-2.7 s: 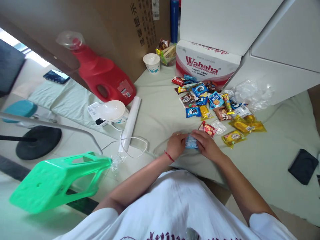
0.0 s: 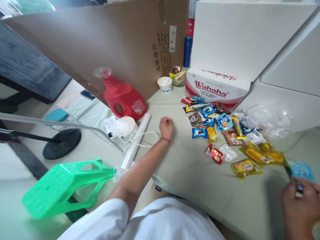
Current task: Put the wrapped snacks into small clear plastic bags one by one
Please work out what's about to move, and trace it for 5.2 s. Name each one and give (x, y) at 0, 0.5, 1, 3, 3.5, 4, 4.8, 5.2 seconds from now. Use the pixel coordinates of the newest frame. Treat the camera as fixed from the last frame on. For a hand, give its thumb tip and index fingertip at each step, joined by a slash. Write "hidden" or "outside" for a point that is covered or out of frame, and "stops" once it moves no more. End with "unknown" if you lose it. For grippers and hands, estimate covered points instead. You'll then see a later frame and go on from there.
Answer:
white paper cup with teal pattern: (165, 85) (166, 85) (197, 147) hidden hidden outside stops
clear plastic bowl: (178, 79) (178, 79) (178, 79) (178, 77) (171, 96) (218, 101) hidden hidden
bunch of assorted wrapped snacks: (177, 73) (177, 73) (177, 73) (176, 73) (169, 92) (214, 103) (199, 119) (199, 119)
crumpled wad of clear plastic bags: hidden hidden (197, 143) (227, 127) stops
red biscuit packet: (215, 154) (215, 154) (215, 154) (215, 154) (215, 154) (215, 154) (215, 154) (208, 156)
left hand: (169, 122)/(171, 121) (168, 92)/(170, 92) (194, 163)/(197, 163) (183, 88)/(185, 80) (173, 105)/(173, 107) (203, 107)/(201, 111) (224, 177)/(228, 177) (203, 165)/(211, 164)

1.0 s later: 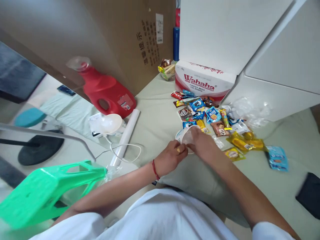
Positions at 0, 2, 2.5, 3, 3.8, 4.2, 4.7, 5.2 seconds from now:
white paper cup with teal pattern: (186, 139) hidden hidden outside stops
clear plastic bowl: (168, 72) (166, 70) (160, 90) (204, 93) hidden hidden (261, 174) (261, 174)
bunch of assorted wrapped snacks: (166, 67) (165, 66) (158, 86) (202, 96) (189, 112) stops
small clear plastic bag: (218, 142) (218, 142) (218, 142) (218, 142) (218, 142) (218, 142) (212, 154) (200, 162)
crumpled wad of clear plastic bags: (189, 136) (216, 119) stops
red biscuit packet: (204, 145) (204, 145) (204, 145) (204, 145) (204, 145) (198, 148) (197, 151) (197, 151)
left hand: (184, 154)/(187, 154) (173, 82)/(174, 73) (162, 100)/(163, 101) (191, 100)/(189, 104) (212, 165)/(216, 165) (194, 156)/(201, 155) (201, 169)/(200, 164) (202, 165)/(194, 166)

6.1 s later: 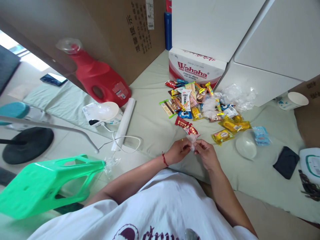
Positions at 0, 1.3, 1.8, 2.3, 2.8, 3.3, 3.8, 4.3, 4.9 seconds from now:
small clear plastic bag: (193, 142) (197, 146) (191, 143) (194, 147) (190, 152) (190, 156) (194, 154) (192, 159) (186, 162)
left hand: (192, 148)/(191, 150) (188, 142)/(184, 143) (191, 144)/(187, 142) (177, 135)/(180, 141) (185, 140)/(184, 145) (183, 142)/(179, 141) (177, 138)/(175, 142) (172, 148)/(172, 145) (160, 168)/(156, 163)

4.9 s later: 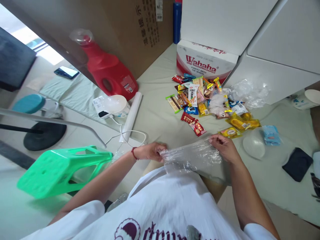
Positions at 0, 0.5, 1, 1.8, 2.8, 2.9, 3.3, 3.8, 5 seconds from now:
small clear plastic bag: (191, 157) (197, 156) (203, 141) (199, 139) (200, 139) (200, 139) (199, 139) (199, 140) (199, 152)
left hand: (165, 161)/(161, 156) (193, 137)/(187, 142) (194, 135)/(193, 138) (197, 141)/(196, 144) (195, 142)/(198, 144) (195, 142)/(198, 143) (194, 138)/(196, 143) (196, 140)/(196, 144) (187, 129)/(185, 132)
right hand: (209, 140)/(209, 140) (195, 136)/(197, 137) (207, 134)/(206, 133) (200, 139)/(198, 140) (198, 138)/(197, 139) (199, 138)/(197, 138) (201, 139)/(199, 139) (201, 140)/(200, 142) (211, 146)/(209, 148)

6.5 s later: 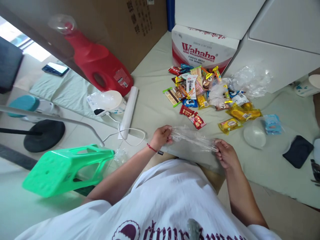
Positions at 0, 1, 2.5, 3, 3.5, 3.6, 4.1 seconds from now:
small clear plastic bag: (193, 143) (198, 143) (198, 150) (201, 146) (196, 146) stops
left hand: (175, 129)/(174, 132) (172, 148)/(177, 148) (168, 150)/(180, 133) (187, 141)/(190, 134) (183, 153)/(190, 132) (182, 152)/(188, 131) (177, 158)/(178, 161)
right hand: (213, 141)/(213, 144) (217, 128)/(217, 136) (229, 175)/(223, 169) (182, 163)/(176, 157) (215, 154)/(210, 143) (217, 154)/(214, 142) (209, 155)/(208, 142)

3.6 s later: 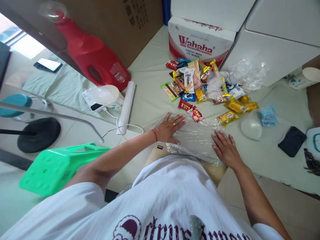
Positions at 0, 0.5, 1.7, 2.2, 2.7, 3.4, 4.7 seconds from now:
left hand: (181, 144)/(187, 124) (177, 151)/(178, 154) (184, 135)/(189, 128) (181, 134)/(188, 129) (181, 135)/(188, 129) (181, 135)/(188, 129) (186, 139)/(189, 129)
right hand: (216, 146)/(212, 135) (208, 147)/(207, 135) (203, 161)/(201, 162) (218, 163)/(217, 161) (202, 158)/(204, 155) (195, 152)/(196, 151) (205, 114)/(207, 115)

